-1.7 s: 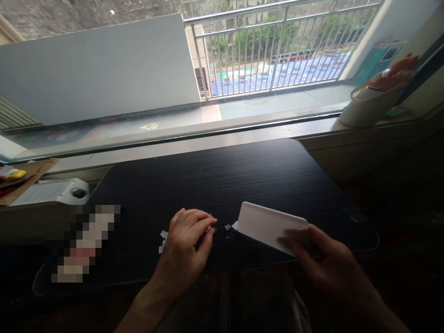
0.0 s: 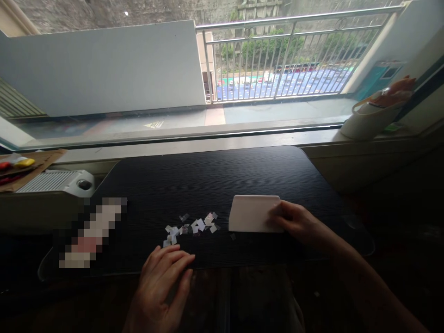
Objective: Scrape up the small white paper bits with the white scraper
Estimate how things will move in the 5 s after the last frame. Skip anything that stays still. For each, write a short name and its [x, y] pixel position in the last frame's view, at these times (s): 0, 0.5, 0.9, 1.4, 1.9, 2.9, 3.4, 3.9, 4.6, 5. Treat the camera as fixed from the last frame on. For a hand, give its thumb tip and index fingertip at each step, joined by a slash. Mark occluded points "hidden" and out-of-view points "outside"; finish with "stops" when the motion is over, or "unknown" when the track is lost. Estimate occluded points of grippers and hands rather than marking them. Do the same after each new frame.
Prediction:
white flat scraper: [256, 214] [265, 236] [282, 243] [286, 246] [273, 236] [292, 252] [292, 262] [299, 221] [262, 221] [251, 241]
small white paper square: [235, 215] [235, 215] [235, 215] [235, 215] [235, 215] [235, 215] [235, 215] [235, 215] [229, 230] [219, 263]
small gray paper square: [233, 236] [240, 249] [247, 262] [249, 266] [240, 254] hidden hidden hidden hidden hidden
left hand: [186, 270]/[196, 259] [182, 274]/[191, 262] [183, 275]/[194, 262] [184, 276]/[193, 263] [184, 277]/[194, 265] [187, 278]/[196, 266] [187, 277]/[197, 266] [186, 277]/[196, 266] [178, 275]/[188, 264] [175, 276]/[186, 266]
right hand: [270, 218]/[270, 220] [280, 236]/[279, 240] [297, 244]/[299, 251] [302, 252]/[305, 257] [287, 239]/[289, 243] [311, 258]/[310, 262] [310, 258]/[305, 259] [307, 230]/[305, 225] [271, 228]/[270, 229] [264, 245]/[263, 247]

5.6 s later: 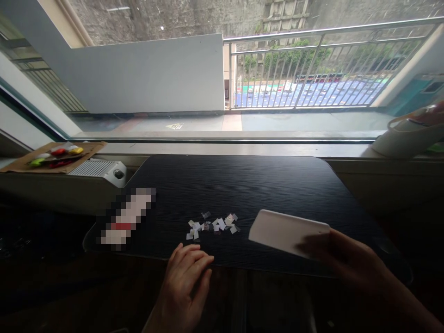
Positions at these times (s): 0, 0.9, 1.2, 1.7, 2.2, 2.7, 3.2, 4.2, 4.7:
white flat scraper: [289, 234] [277, 242] [271, 229] [266, 228] [264, 231] [269, 230] [294, 242] [249, 236] [245, 244]
small white paper square: [233, 229] [233, 229] [233, 229] [237, 241] [244, 241] [251, 265] [266, 268] stops
left hand: [204, 268]/[215, 261] [200, 271]/[210, 262] [204, 269]/[213, 260] [202, 270]/[212, 262] [201, 271]/[211, 261] [201, 274]/[211, 265] [199, 277]/[208, 266] [189, 267]/[199, 258] [190, 267]/[200, 258]
right hand: [301, 245]/[298, 245] [296, 244]/[294, 250] [286, 236]/[283, 238] [286, 232]/[281, 236] [289, 231]/[279, 233] [285, 231]/[283, 234] [307, 239]/[306, 243] [262, 240]/[261, 244] [259, 249]/[259, 254]

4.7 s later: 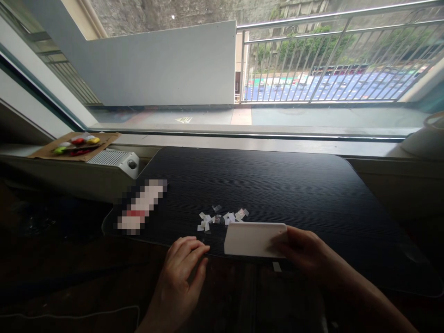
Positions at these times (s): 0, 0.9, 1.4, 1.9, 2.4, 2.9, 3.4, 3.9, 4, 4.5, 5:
white flat scraper: [256, 240] [317, 249] [268, 202] [281, 208] [290, 211] [295, 219] [305, 225] [310, 213] stops
folded white paper bit: hidden hidden hidden hidden hidden hidden hidden [248, 240] [248, 240] [247, 239] [252, 215]
crumpled cream paper bits: [241, 215] [241, 215] [242, 215] [246, 218] [259, 222] [257, 234] [252, 236] [243, 214] [244, 216] [247, 209] [247, 209]
left hand: [201, 257]/[211, 249] [203, 258]/[212, 250] [194, 258]/[204, 251] [196, 259]/[205, 250] [198, 260]/[208, 251] [242, 250]/[256, 237] [249, 238]/[252, 241] [243, 214]/[245, 210] [246, 213]/[246, 213] [241, 238]/[243, 243] [246, 217]/[249, 219]
right hand: [271, 246]/[270, 250] [334, 253]/[331, 256] [276, 209]/[275, 210] [295, 217]/[294, 217] [299, 216]/[297, 219] [311, 228]/[309, 229] [315, 235]/[313, 233] [322, 225]/[318, 223] stops

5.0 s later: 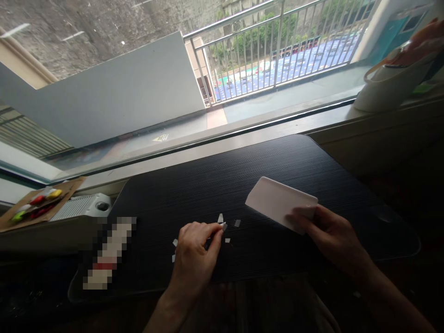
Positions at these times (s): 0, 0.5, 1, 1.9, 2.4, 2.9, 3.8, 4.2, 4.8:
white flat scraper: [282, 204] [275, 223] [269, 207] [295, 238] [266, 230] [258, 261] [263, 240] [282, 246] [284, 244]
folded white paper bit: [224, 226] [229, 218] [229, 218] [269, 270] hidden hidden hidden hidden hidden
left hand: [218, 231]/[223, 231] [224, 241]/[235, 233] [216, 249]/[226, 236] [184, 289]/[189, 269] [183, 291]/[190, 272] [179, 294]/[187, 275] stops
right hand: [292, 214]/[290, 211] [286, 229]/[284, 227] [276, 217]/[276, 214] [314, 241]/[309, 241] [279, 240]/[278, 240] [273, 267]/[273, 269] [277, 252]/[277, 249] [298, 256]/[298, 256] [298, 245]/[299, 247]

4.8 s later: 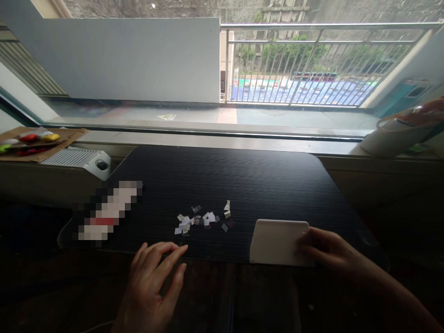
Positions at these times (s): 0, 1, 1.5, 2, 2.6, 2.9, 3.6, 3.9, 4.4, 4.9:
white flat scraper: [281, 242] [240, 241] [268, 216] [255, 202] [268, 239] [267, 217] [258, 228] [278, 242] [245, 215] [256, 209]
crumpled cream paper bits: [227, 209] [227, 209] [227, 209] [227, 208] [235, 224] [239, 233] [246, 257] [254, 276] hidden hidden
left hand: [178, 265]/[188, 249] [174, 267]/[185, 251] [175, 266]/[186, 251] [175, 267]/[185, 250] [175, 267]/[184, 251] [175, 269]/[185, 252] [172, 270]/[181, 253] [175, 268]/[184, 251] [165, 264]/[171, 245] [165, 263]/[171, 242]
right hand: [296, 245]/[293, 248] [255, 246]/[252, 250] [272, 230]/[271, 227] [269, 213]/[266, 213] [283, 242]/[284, 249] [282, 224]/[282, 227] [273, 225]/[271, 227] [295, 241]/[293, 244] [256, 220]/[255, 222] [263, 217]/[262, 218]

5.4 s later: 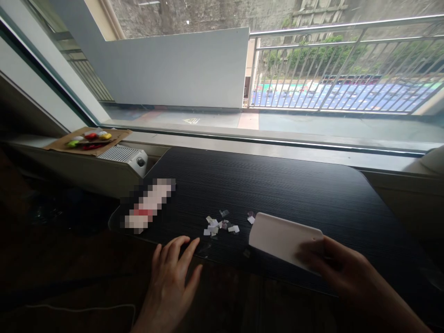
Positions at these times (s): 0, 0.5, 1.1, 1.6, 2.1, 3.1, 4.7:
white flat scraper: [286, 241] [283, 258] [279, 235] [279, 230] [280, 224] [302, 222] hidden
right hand: [300, 252]/[296, 252] [303, 264]/[297, 267] [291, 252]/[286, 248] [292, 243]/[288, 240] [289, 236]/[285, 232] [307, 236]/[305, 233] unknown

